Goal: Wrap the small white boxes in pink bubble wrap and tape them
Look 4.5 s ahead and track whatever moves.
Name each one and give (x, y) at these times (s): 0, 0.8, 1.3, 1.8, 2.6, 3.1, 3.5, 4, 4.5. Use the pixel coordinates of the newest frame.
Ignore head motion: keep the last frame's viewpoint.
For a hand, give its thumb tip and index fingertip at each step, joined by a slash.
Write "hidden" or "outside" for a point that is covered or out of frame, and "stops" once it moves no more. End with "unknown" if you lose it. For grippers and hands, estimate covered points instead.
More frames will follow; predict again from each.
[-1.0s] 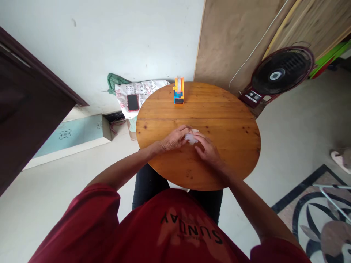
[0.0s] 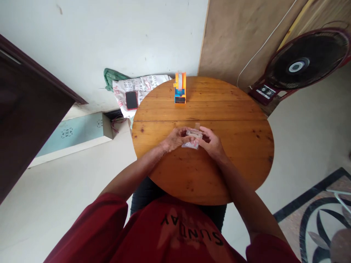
left hand: (197, 140)/(198, 134) (196, 142)/(196, 132) (195, 141)/(194, 135) (192, 144)/(194, 137) (193, 141)/(194, 134) (193, 138)/(193, 130) (192, 136)/(192, 127) (191, 134)/(193, 131) (191, 133)/(192, 128)
right hand: (196, 140)/(198, 128) (197, 126)/(197, 122) (195, 134)/(195, 132) (194, 135)/(192, 135) (195, 134)/(191, 132) (201, 143)/(190, 136) (209, 135)/(207, 122) (192, 144)/(195, 128) (193, 147)/(197, 125)

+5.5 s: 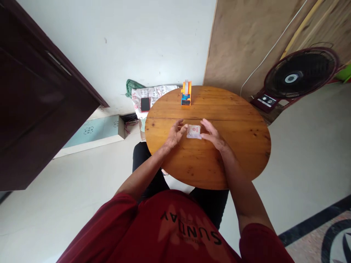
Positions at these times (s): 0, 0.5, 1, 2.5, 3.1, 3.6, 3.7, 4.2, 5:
left hand: (191, 126)/(185, 122) (200, 203)/(213, 182) unknown
right hand: (199, 135)/(201, 120) (208, 128)/(209, 121) (207, 129)/(208, 122) (198, 135)/(199, 123) (194, 126)/(194, 124) (193, 124)/(193, 126) (193, 124)/(193, 126) (195, 124)/(194, 127) (197, 121)/(196, 124)

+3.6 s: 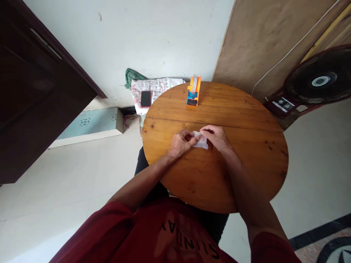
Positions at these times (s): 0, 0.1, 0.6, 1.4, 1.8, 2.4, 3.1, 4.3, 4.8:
left hand: (200, 137)/(194, 138) (200, 137)/(194, 138) (200, 139)/(194, 139) (204, 146)/(196, 128) (204, 151)/(202, 127) (204, 150)/(202, 128) (200, 140)/(201, 133) (194, 133)/(198, 129) (191, 132)/(190, 125)
right hand: (201, 131)/(200, 133) (201, 131)/(200, 133) (202, 131)/(201, 134) (205, 129)/(203, 132) (214, 124)/(210, 128) (221, 120)/(218, 125) (224, 117)/(222, 116) (209, 131)/(207, 136) (215, 127)/(216, 133)

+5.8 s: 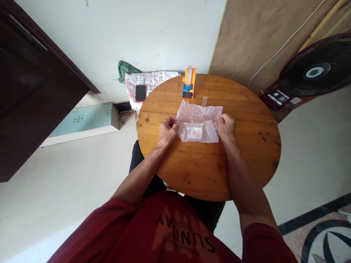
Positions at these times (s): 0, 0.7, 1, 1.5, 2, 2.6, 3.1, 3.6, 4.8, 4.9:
pink bubble wrap sheet: (199, 123) (197, 124) (196, 124) (196, 126) (188, 134) (196, 137) (192, 133) (191, 138) (186, 136) (190, 138)
small white box with red logo: (194, 132) (194, 132) (194, 132) (194, 132) (194, 132) (194, 132) (194, 132) (195, 133) (236, 142) (236, 142)
left hand: (178, 125)/(178, 122) (185, 134)/(186, 118) (184, 136)/(188, 125) (183, 141)/(195, 132) (193, 177)/(192, 183) (190, 144)/(192, 145) (196, 156)/(193, 149) (201, 166)/(204, 152) (202, 165)/(207, 148) (201, 170)/(206, 151)
right hand: (218, 117)/(216, 122) (212, 119)/(214, 114) (212, 119)/(212, 115) (215, 118)/(206, 115) (200, 129)/(192, 126) (212, 135)/(210, 137) (209, 132)/(204, 131) (196, 137)/(196, 126) (195, 134)/(187, 128) (199, 133)/(196, 126)

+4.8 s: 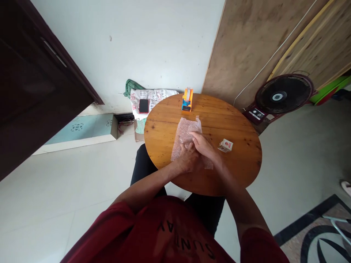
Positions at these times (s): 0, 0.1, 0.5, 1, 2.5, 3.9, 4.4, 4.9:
small white box with red logo: (226, 145) (226, 145) (226, 145) (226, 145) (227, 145) hidden (199, 140) (191, 139)
left hand: (201, 165)/(205, 151) (201, 169)/(204, 153) (196, 150)/(199, 142) (196, 151)/(195, 139) (195, 156)/(196, 142) (194, 156)/(197, 142) (186, 148)/(192, 140) (180, 147)/(186, 135)
right hand: (195, 139)/(189, 134) (198, 138)/(195, 133) (199, 141)/(199, 132) (199, 141)/(201, 133) (223, 146)/(225, 144) unknown

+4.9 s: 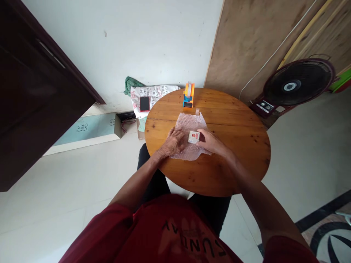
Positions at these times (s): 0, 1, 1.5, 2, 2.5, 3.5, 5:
pink bubble wrap sheet: (191, 137) (193, 137) (192, 137) (192, 137) (192, 139) (195, 131) (192, 127)
left hand: (182, 145)/(188, 133) (182, 145)/(187, 131) (181, 146)/(188, 132) (182, 146)/(188, 132) (181, 154)/(184, 137) (191, 133)/(187, 135) (191, 133)/(189, 135)
right hand: (197, 143)/(195, 133) (197, 143)/(196, 133) (197, 142)/(195, 132) (196, 142)/(195, 133) (202, 157)/(202, 148) (207, 137)/(208, 143) (196, 140)/(191, 139)

